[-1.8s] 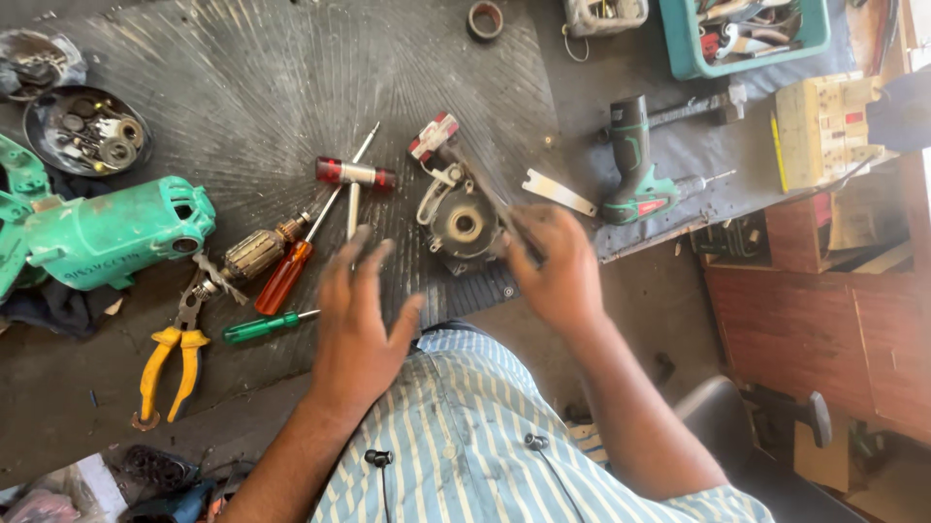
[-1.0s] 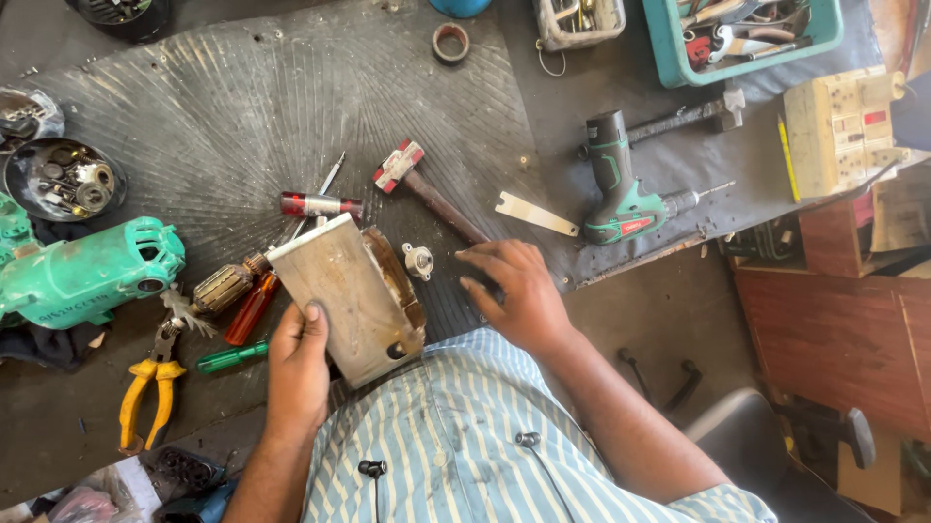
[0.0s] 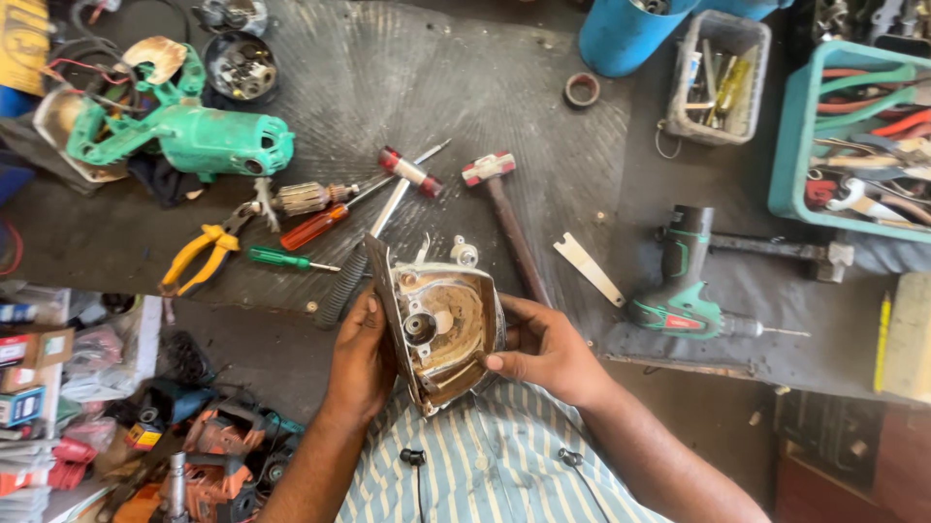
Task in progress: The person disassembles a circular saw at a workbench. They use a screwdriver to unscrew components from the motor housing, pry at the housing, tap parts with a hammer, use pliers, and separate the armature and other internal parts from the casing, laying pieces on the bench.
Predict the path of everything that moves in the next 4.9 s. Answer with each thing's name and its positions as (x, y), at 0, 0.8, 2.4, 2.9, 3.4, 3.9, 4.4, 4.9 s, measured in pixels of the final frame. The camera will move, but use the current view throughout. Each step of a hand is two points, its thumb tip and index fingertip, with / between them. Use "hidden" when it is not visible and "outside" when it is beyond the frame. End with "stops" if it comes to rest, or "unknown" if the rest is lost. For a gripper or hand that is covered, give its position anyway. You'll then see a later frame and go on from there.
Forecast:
metal saw guard with base plate: (436, 328) (227, 382) (124, 293) (294, 45) (346, 44) stops
small sledgehammer with dark handle: (508, 221) (508, 221) (508, 221) (508, 221) (508, 221) (508, 221) (469, 232) (595, 307)
red-headed mallet with black grip: (378, 228) (378, 228) (378, 228) (378, 228) (378, 228) (378, 228) (372, 241) (580, 286)
left hand: (373, 298)/(400, 274) (155, 379)/(201, 337) (21, 313)/(37, 250) unknown
right hand: (490, 362)/(481, 297) (243, 426)/(270, 360) (144, 350)/(176, 297) (345, 71)/(329, 31) (390, 89)/(414, 41) (563, 288)/(584, 269) (454, 278)/(475, 260) (537, 322)/(564, 302)

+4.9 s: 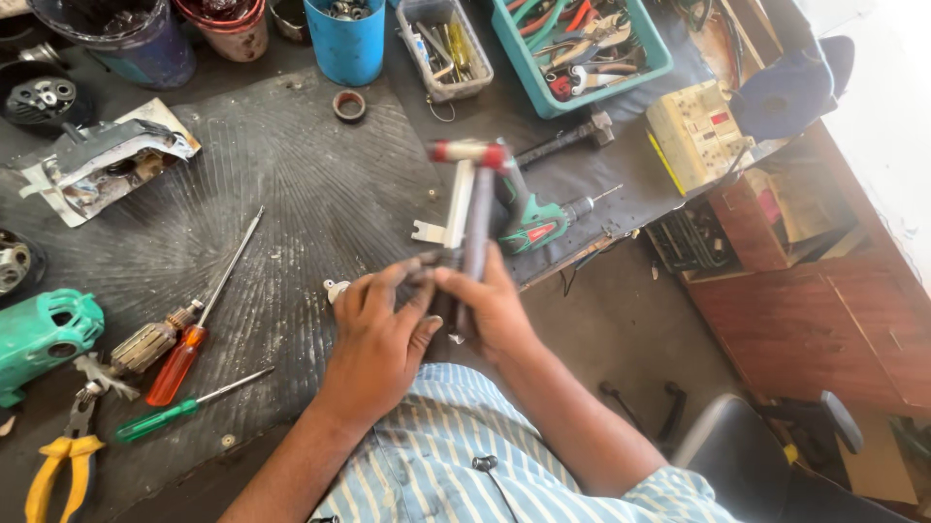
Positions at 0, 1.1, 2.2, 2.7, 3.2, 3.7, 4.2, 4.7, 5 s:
small sledgehammer with dark handle: (477, 232) (584, 167) stops
red-headed mallet with black grip: (457, 225) (578, 147) stops
green cordless drill: (527, 212) (508, 225) (514, 201) (514, 201) (494, 201) (501, 210) (512, 186) (526, 198) (526, 198)
flat metal spanner: (429, 232) (429, 232) (440, 227) (591, 66) hidden hidden hidden hidden hidden
small metal bearing flange: (336, 291) (348, 292) (324, 303) stops
left hand: (434, 323)/(432, 277) (359, 313)/(326, 258) (334, 318)/(291, 272) (339, 318)/(302, 278) (338, 317)/(300, 278) (339, 315)/(298, 276) (339, 313)/(300, 275) (330, 324)/(277, 275) (226, 384)/(217, 354)
right hand: (444, 271)/(454, 246) (501, 242)/(512, 193) (446, 231)/(448, 203) (577, 64)/(591, 58) (489, 220)/(497, 179) (490, 230)/(501, 183) (495, 199)/(516, 158) (442, 225)/(451, 182) (340, 315)/(330, 272)

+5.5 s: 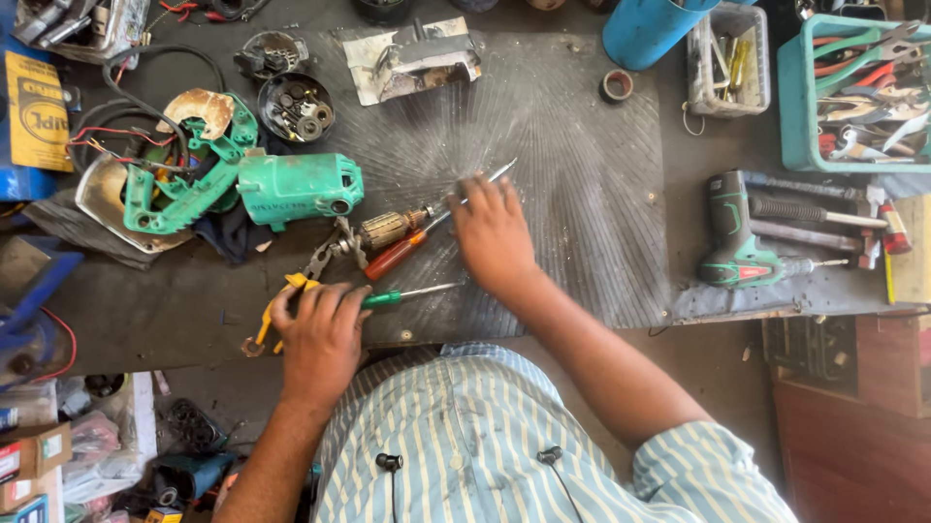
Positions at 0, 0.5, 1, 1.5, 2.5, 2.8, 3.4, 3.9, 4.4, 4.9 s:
orange-handled screwdriver: (419, 237) (423, 285) (550, 223) (669, 150) (675, 162) stops
green-handled screwdriver: (388, 298) (417, 323) (581, 230) (660, 177) stops
yellow-handled pliers: (295, 289) (295, 289) (325, 254) (309, 286) (652, 182) (639, 197) (654, 214) stops
motor armature with fan: (384, 230) (384, 230) (384, 230) (384, 230) (422, 218) (405, 228) (482, 258) (482, 248) (491, 247) (507, 225)
left hand: (366, 311)/(364, 291) (382, 337)/(381, 308) (336, 313)/(315, 271) (296, 323)/(264, 279) (454, 257)/(453, 214) (403, 260)/(414, 206) (494, 274)/(500, 232) (502, 254)/(493, 215) (506, 247)/(494, 213) (522, 225)/(509, 190)
right hand: (454, 229)/(449, 198) (453, 307)/(478, 281) (576, 294)/(571, 294) (640, 214)/(673, 200) (620, 225)/(670, 185) (630, 220)/(651, 178) (561, 287)/(571, 223) (876, 24)/(894, 9) outside unknown

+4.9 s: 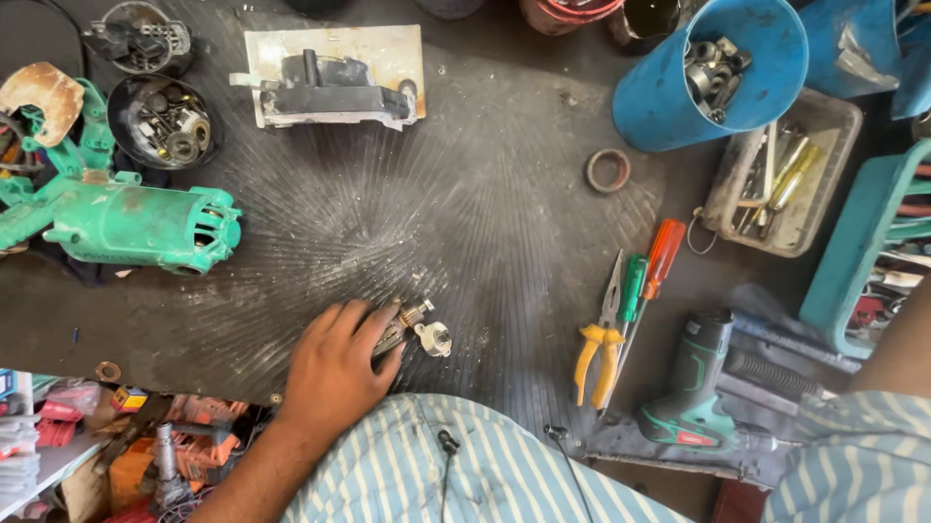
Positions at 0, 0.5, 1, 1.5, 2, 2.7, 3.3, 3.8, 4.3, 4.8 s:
motor armature with fan: (390, 333) (384, 337) (374, 362) (341, 390) (341, 382) (341, 382) (341, 382) (308, 380) (334, 459) (359, 457)
small bearing puller: hidden hidden (579, 403) (401, 420) (315, 416) (238, 451) (228, 450) (243, 360) (261, 453) (306, 463)
left hand: (397, 348)/(391, 303) (391, 355)/(381, 313) (369, 378)/(370, 342) (349, 415)/(329, 373) (174, 471)/(282, 442) (48, 432)/(214, 424) (149, 438)/(219, 384) (248, 377)/(250, 338) (282, 463)/(278, 428) (316, 480)/(305, 454)

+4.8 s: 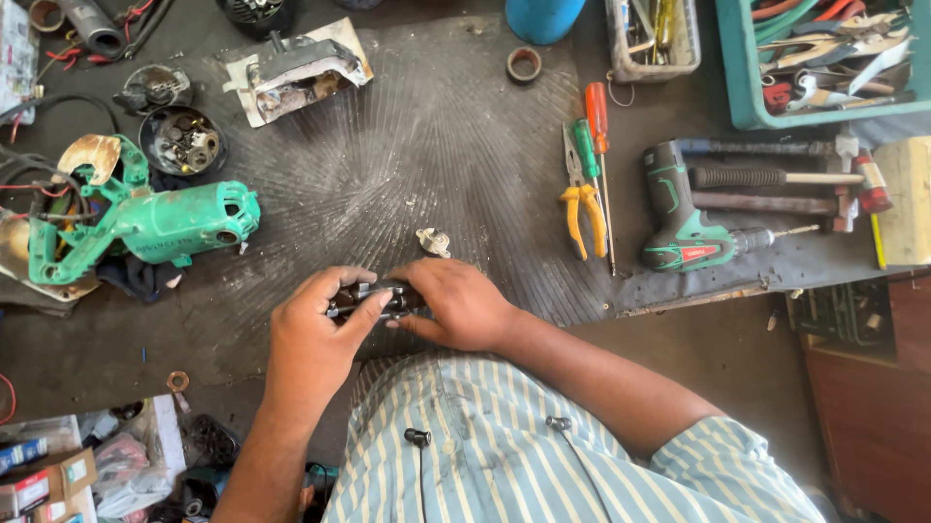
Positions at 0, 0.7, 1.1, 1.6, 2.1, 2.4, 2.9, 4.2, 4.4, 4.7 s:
left hand: (382, 294)/(367, 279) (326, 301)/(338, 306) (306, 341)/(347, 341) (348, 322)/(337, 288) (351, 315)/(342, 294) (336, 325)/(345, 299) (342, 315)/(344, 293) (356, 314)/(341, 295) (355, 313)/(342, 293) (346, 318)/(347, 299)

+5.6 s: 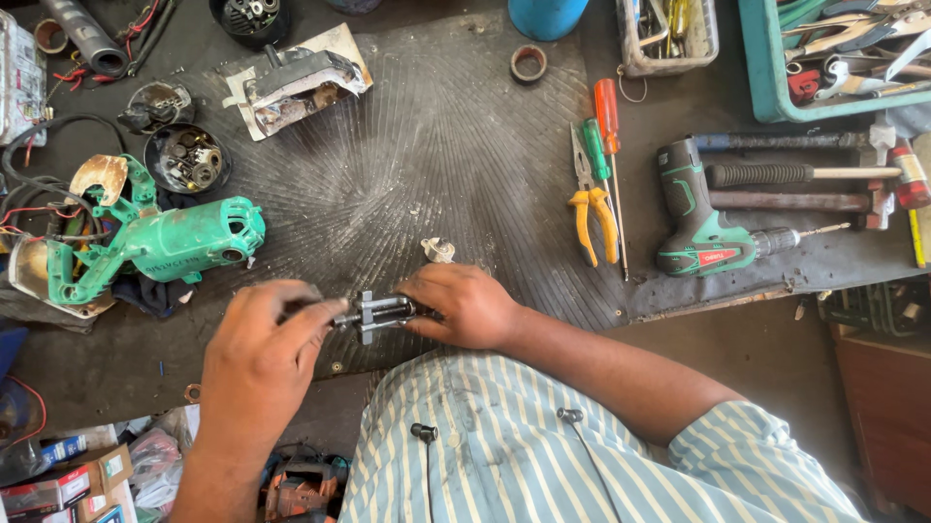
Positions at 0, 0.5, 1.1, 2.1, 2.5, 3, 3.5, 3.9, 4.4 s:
motor armature with fan: (417, 307) (420, 303) (425, 302) (414, 319) (386, 320) (369, 301) (242, 327) (249, 328) (242, 332)
small bearing puller: (372, 314) (376, 307) (380, 309) (364, 313) (345, 291) (285, 264) (327, 327) (363, 349) (365, 354)
left hand: (331, 326)/(331, 299) (346, 356)/(370, 336) (348, 314)/(319, 310) (417, 300)/(405, 298) (357, 324)/(377, 281) (295, 281)/(317, 269) (347, 331)/(330, 322) (352, 340)/(347, 338) (353, 352)/(343, 339)
right hand: (412, 327)/(400, 286) (413, 324)/(403, 285) (415, 325)/(403, 283) (412, 328)/(410, 300) (432, 322)/(421, 273) (367, 317)/(374, 279) (354, 337)/(374, 303) (364, 356)/(382, 343) (373, 381)/(385, 363)

